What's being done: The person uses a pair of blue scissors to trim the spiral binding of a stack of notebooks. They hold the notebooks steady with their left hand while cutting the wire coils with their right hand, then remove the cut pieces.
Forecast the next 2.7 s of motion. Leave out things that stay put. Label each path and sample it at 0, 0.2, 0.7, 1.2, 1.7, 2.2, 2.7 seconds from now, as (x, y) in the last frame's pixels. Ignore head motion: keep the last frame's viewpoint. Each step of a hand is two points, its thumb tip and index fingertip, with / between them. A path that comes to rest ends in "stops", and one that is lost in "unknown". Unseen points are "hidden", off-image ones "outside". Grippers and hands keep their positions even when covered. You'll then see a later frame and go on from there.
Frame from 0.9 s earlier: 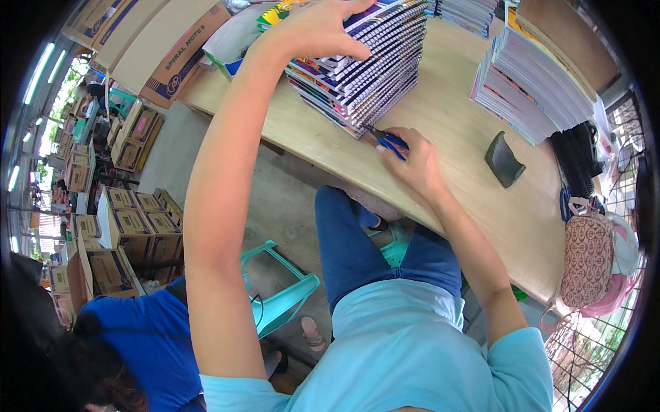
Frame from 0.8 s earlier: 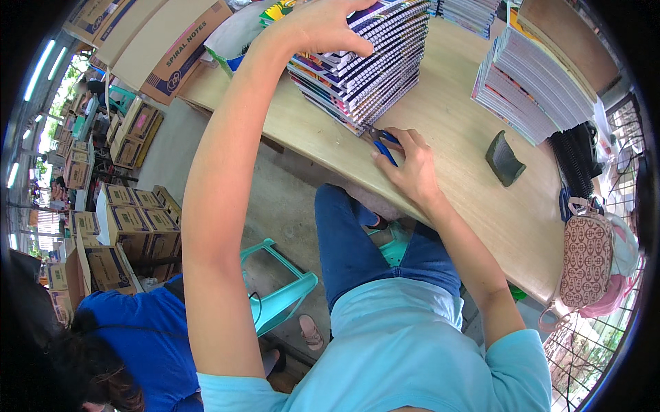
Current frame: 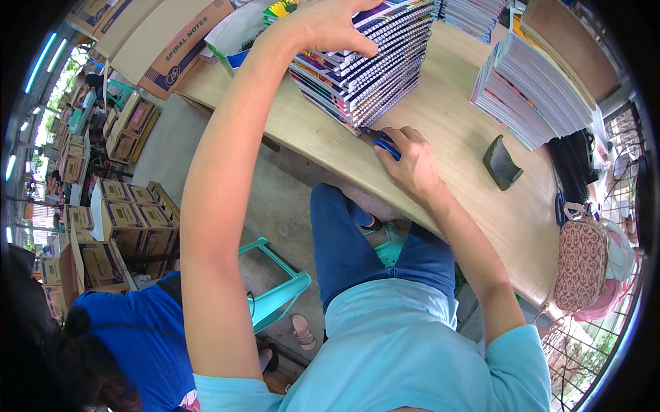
right hand: (380, 154)/(387, 132) (381, 153)/(389, 130) (379, 140)/(387, 145) (380, 154)/(388, 137) (381, 140)/(388, 138) (376, 158)/(382, 139) (381, 148)/(389, 136)

